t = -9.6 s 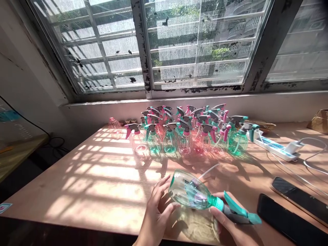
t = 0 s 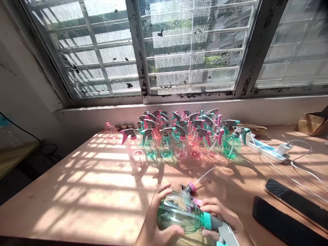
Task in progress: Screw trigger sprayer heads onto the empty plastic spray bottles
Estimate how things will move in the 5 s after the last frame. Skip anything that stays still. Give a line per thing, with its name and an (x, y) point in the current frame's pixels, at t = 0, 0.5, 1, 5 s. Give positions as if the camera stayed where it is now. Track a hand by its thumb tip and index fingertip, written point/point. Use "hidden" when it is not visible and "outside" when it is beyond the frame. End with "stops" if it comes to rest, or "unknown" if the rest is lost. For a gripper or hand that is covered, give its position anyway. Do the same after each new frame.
green spray bottle with teal trigger head: (184, 215) (178, 211) (163, 204) (128, 165)
clear pink plastic bottle: (111, 133) (111, 133) (111, 133) (168, 188)
left hand: (181, 232)/(168, 190) (181, 238)/(168, 194) (170, 230)/(156, 186) (162, 198)/(165, 179)

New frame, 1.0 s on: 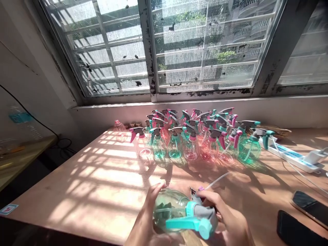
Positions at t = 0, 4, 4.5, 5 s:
green spray bottle with teal trigger head: (175, 212) (137, 164) stops
clear pink plastic bottle: (121, 130) (179, 192) (194, 205) (190, 195)
pink and grey trigger sprayer head: (198, 194) hidden (223, 222) (230, 219)
left hand: (181, 238)/(165, 188) (170, 201)/(174, 181) (185, 217)/(183, 191) (178, 207)/(171, 184)

